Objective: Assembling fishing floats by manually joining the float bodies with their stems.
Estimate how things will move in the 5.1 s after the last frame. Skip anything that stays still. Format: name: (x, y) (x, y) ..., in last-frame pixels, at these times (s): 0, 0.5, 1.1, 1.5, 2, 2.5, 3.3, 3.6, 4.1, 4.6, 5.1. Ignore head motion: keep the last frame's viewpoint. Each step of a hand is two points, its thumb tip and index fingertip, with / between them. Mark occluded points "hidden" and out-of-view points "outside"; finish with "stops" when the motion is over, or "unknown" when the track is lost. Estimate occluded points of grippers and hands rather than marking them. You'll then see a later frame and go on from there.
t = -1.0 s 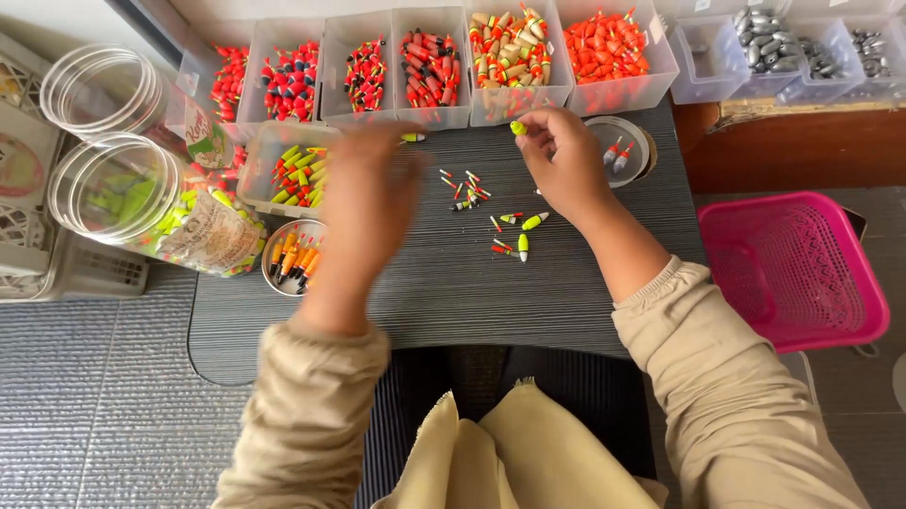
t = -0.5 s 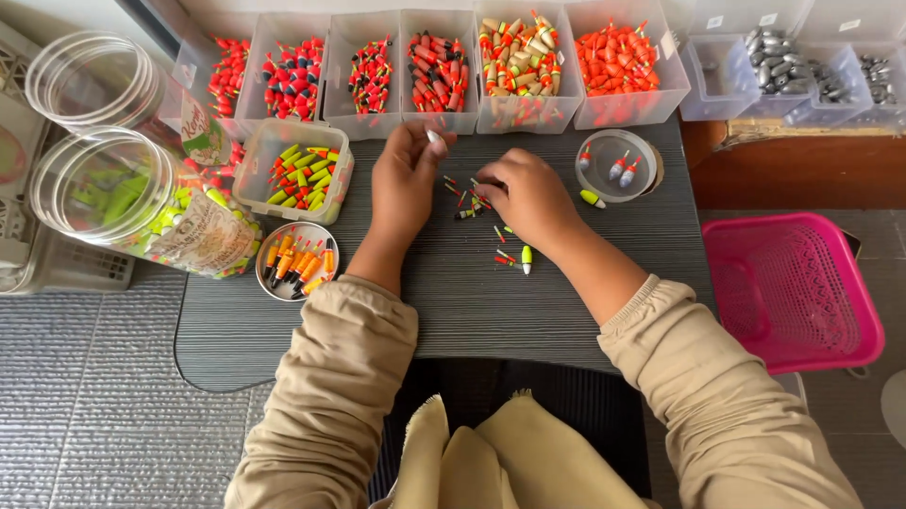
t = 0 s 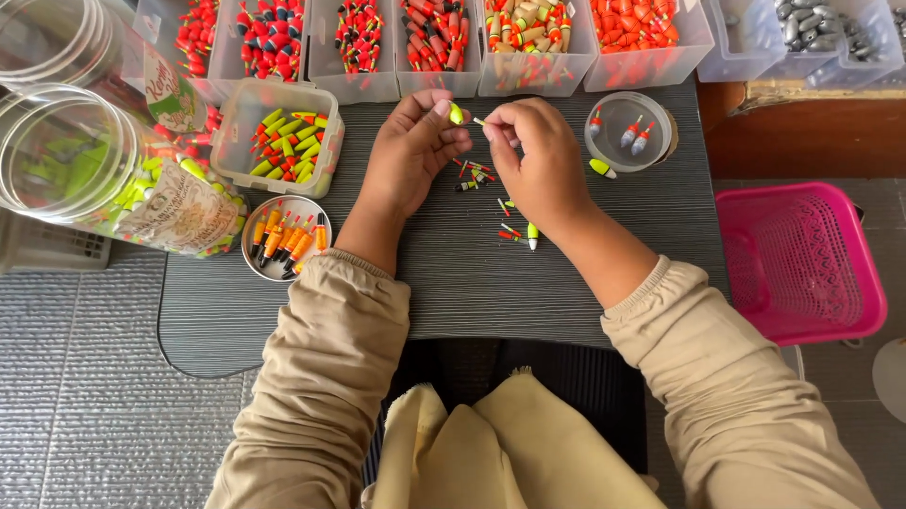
yellow and white float body: (454, 113) (465, 118) (475, 120) (489, 131) (494, 142) (504, 135) (551, 170) (500, 142) (271, 101) (329, 92) (465, 130)
red-tipped float stem: hidden (392, 112) (392, 112) (392, 112) (392, 112) (392, 112) (392, 112) (392, 112) (392, 112) (433, 114) (481, 116)
left hand: (440, 108)/(449, 96) (449, 114)/(452, 108) (469, 126)/(460, 110) (485, 144)/(479, 125) (496, 154)/(489, 137) (492, 148)/(493, 136) (59, 110)/(30, 112) (477, 157)/(473, 130) (284, 100)/(254, 83) (336, 100)/(329, 75) (462, 139)/(462, 123)
right hand: (491, 135)/(492, 125) (491, 139)/(492, 132) (495, 137)/(497, 124) (504, 130)/(505, 126) (511, 133)/(506, 111) (513, 130)/(504, 108) (565, 175)/(564, 167) (506, 156)/(506, 133) (411, 127)/(402, 122) (386, 103)/(392, 97) (488, 110)/(482, 101)

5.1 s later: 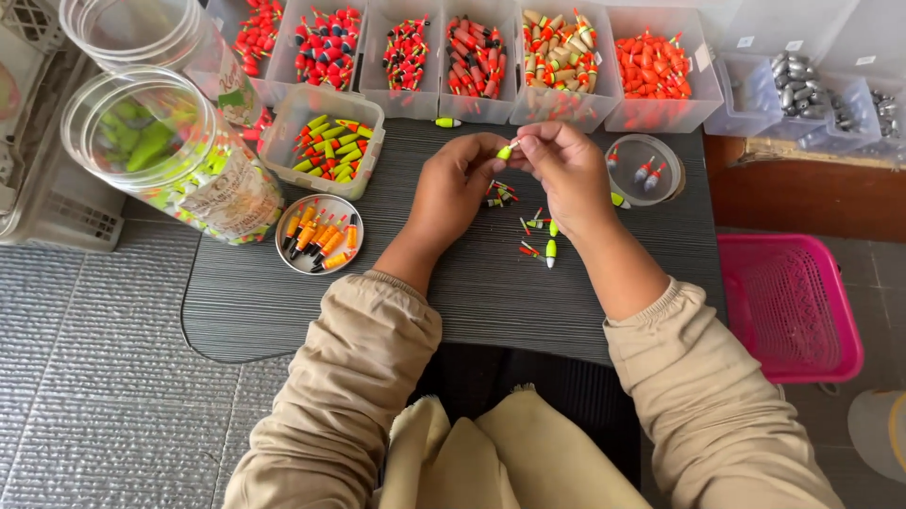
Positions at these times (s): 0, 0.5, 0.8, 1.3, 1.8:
right hand: (527, 136)/(522, 129) (522, 147)/(517, 145) (522, 145)/(515, 140) (519, 146)/(512, 142) (513, 149)/(516, 146)

